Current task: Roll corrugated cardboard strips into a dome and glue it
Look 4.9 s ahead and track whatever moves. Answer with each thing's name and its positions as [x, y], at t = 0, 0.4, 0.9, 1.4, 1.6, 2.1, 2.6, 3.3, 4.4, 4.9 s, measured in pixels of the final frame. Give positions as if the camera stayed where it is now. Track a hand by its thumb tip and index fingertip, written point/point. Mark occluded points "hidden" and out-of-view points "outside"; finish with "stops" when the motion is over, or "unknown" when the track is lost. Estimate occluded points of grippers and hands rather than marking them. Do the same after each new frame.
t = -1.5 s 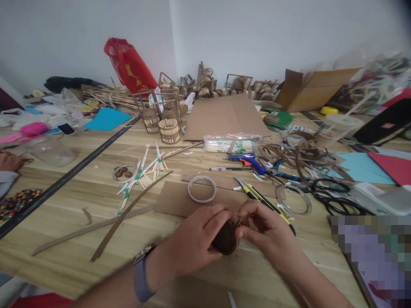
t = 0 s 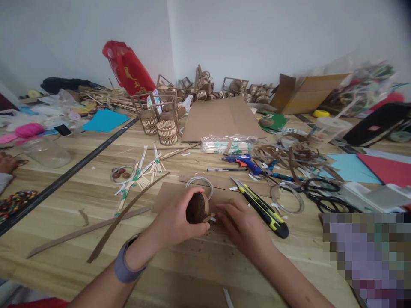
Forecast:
coiled corrugated cardboard disc: [197, 208] [201, 222] [209, 244] [210, 239] [210, 236] [213, 242] [217, 246] [210, 219] [212, 221] [213, 222]
white tape roll: [199, 188] [198, 188] [207, 202] [206, 197] [204, 195] [208, 199] [211, 201] [199, 191] stops
small white tape piece: hidden hidden hidden hidden hidden hidden [226, 210] [228, 223] [225, 227] [226, 226]
left hand: [205, 224]/[204, 193] [205, 248]/[209, 209] [212, 283]/[223, 231] [214, 270]/[221, 223] [214, 263]/[219, 220] [217, 273]/[222, 228] [221, 279]/[228, 231] [222, 244]/[221, 202] [228, 250]/[223, 202] [229, 252]/[223, 201]
right hand: [221, 212]/[213, 212] [209, 201]/[202, 197] [236, 203]/[230, 188] [238, 202]/[234, 204] [245, 197]/[238, 193] [235, 206]/[225, 202] [236, 206]/[232, 210] [232, 219]/[231, 221] [227, 224]/[227, 224] [228, 221]/[227, 222]

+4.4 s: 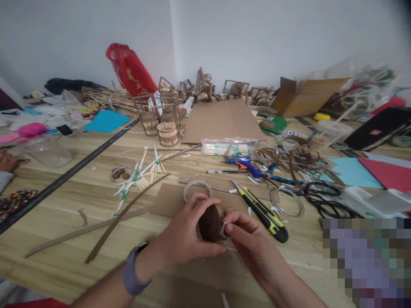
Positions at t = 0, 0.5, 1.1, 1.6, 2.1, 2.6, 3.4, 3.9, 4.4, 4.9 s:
small white tape piece: [223, 229] [224, 228] [223, 225] [226, 227] [225, 232] [224, 227] [220, 220] [220, 216] stops
left hand: [226, 253]/[222, 204] [227, 256]/[222, 204] [229, 259]/[222, 207] [230, 264]/[226, 209] [233, 267]/[225, 208] [223, 250]/[221, 204] [205, 233]/[214, 200] [208, 230]/[212, 196] stops
right hand: [225, 226]/[225, 227] [226, 224]/[225, 225] [223, 227]/[221, 222] [221, 231]/[222, 211] [221, 238]/[220, 229] [235, 227]/[231, 228] [225, 225]/[214, 214] [226, 224]/[221, 227] stops

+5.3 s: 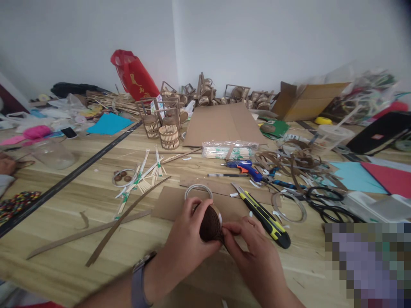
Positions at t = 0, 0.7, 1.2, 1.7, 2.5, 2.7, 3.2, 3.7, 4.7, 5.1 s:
coiled corrugated cardboard disc: [210, 224] [210, 223] [209, 223] [206, 220] [213, 227] [214, 230] [213, 231] [165, 216] [219, 219] [213, 210]
long corrugated cardboard strip: [123, 217] [123, 217] [123, 217] [123, 217] [123, 217] [123, 217] [123, 217] [143, 195] [229, 197] [279, 183]
left hand: [210, 236]/[214, 202] [209, 234]/[212, 200] [215, 240]/[214, 203] [216, 235]/[210, 200] [216, 244]/[219, 206] [213, 242]/[220, 208] [221, 249]/[222, 210] [172, 227]/[167, 202] [237, 256]/[224, 202] [223, 236]/[216, 193]
right hand: [227, 227]/[222, 233] [228, 229]/[221, 231] [252, 209]/[250, 218] [239, 228]/[235, 229] [231, 232]/[230, 237] [228, 231]/[236, 242] [225, 232]/[237, 244] [223, 234]/[228, 247] [214, 257]/[212, 256] [234, 220]/[229, 226]

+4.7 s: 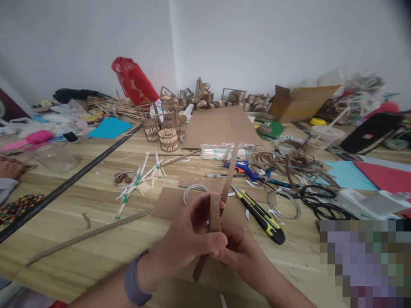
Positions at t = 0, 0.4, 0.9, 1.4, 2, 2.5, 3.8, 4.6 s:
coiled corrugated cardboard disc: [215, 214] [209, 207] [212, 223] [217, 230] [216, 233] [214, 231] [217, 230] [216, 227]
long corrugated cardboard strip: [224, 195] [269, 180] [301, 188] [296, 181] [293, 189] [249, 177] [241, 191] [239, 190]
left hand: [229, 245]/[219, 199] [218, 229]/[212, 191] [228, 238]/[224, 204] [226, 250]/[229, 212] [227, 243]/[228, 215] [218, 238]/[221, 210] [222, 246]/[222, 209] [225, 250]/[219, 205]
right hand: [210, 249]/[209, 251] [229, 215]/[225, 223] [248, 212]/[250, 207] [238, 215]/[242, 211] [231, 220]/[233, 220] [221, 217]/[233, 239] [228, 218]/[237, 241] [228, 215]/[235, 236]

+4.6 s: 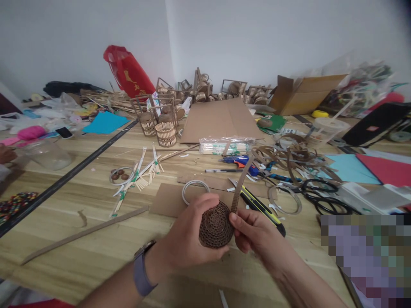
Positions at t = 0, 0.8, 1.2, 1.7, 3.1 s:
coiled corrugated cardboard disc: [216, 225] [216, 256] [213, 224] [213, 250] [212, 243]
long corrugated cardboard strip: [240, 187] [234, 203] [234, 199] [231, 206] [226, 233]
left hand: [225, 247]/[219, 202] [222, 306]/[232, 237] [225, 259]/[216, 197] outside/[228, 226] [209, 255]/[204, 234]
right hand: [228, 212]/[236, 233] [233, 241]/[245, 255] [227, 219]/[235, 237] [228, 240]/[237, 252] [218, 250]/[231, 261]

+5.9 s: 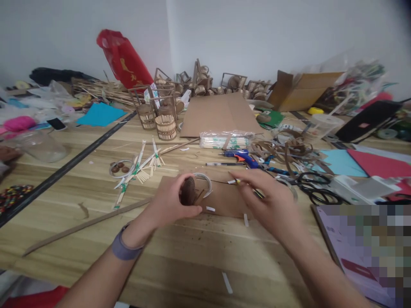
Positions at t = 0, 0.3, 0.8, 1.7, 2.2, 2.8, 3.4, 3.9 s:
coiled corrugated cardboard disc: [187, 192] [195, 207] [207, 238] [213, 227] [215, 231] [220, 238] [212, 213] [211, 212]
white tape roll: [199, 186] [197, 182] [208, 194] [204, 184] [206, 186] [210, 192] [202, 184] [202, 184]
long corrugated cardboard strip: [200, 198] [208, 218] [219, 262] [229, 247] [232, 252] [240, 265] [229, 231] [228, 229]
left hand: [200, 208]/[195, 178] [203, 235]/[206, 193] [208, 274]/[223, 222] [216, 258]/[219, 208] [219, 264]/[220, 209] [227, 279]/[230, 216] [226, 243]/[220, 192] [223, 240]/[219, 190]
right hand: [235, 188]/[219, 182] [208, 197]/[201, 192] [224, 201]/[221, 189] [236, 197]/[229, 193] [229, 200]/[224, 197] [235, 195]/[233, 199] [238, 207]/[234, 207] [229, 212]/[226, 211]

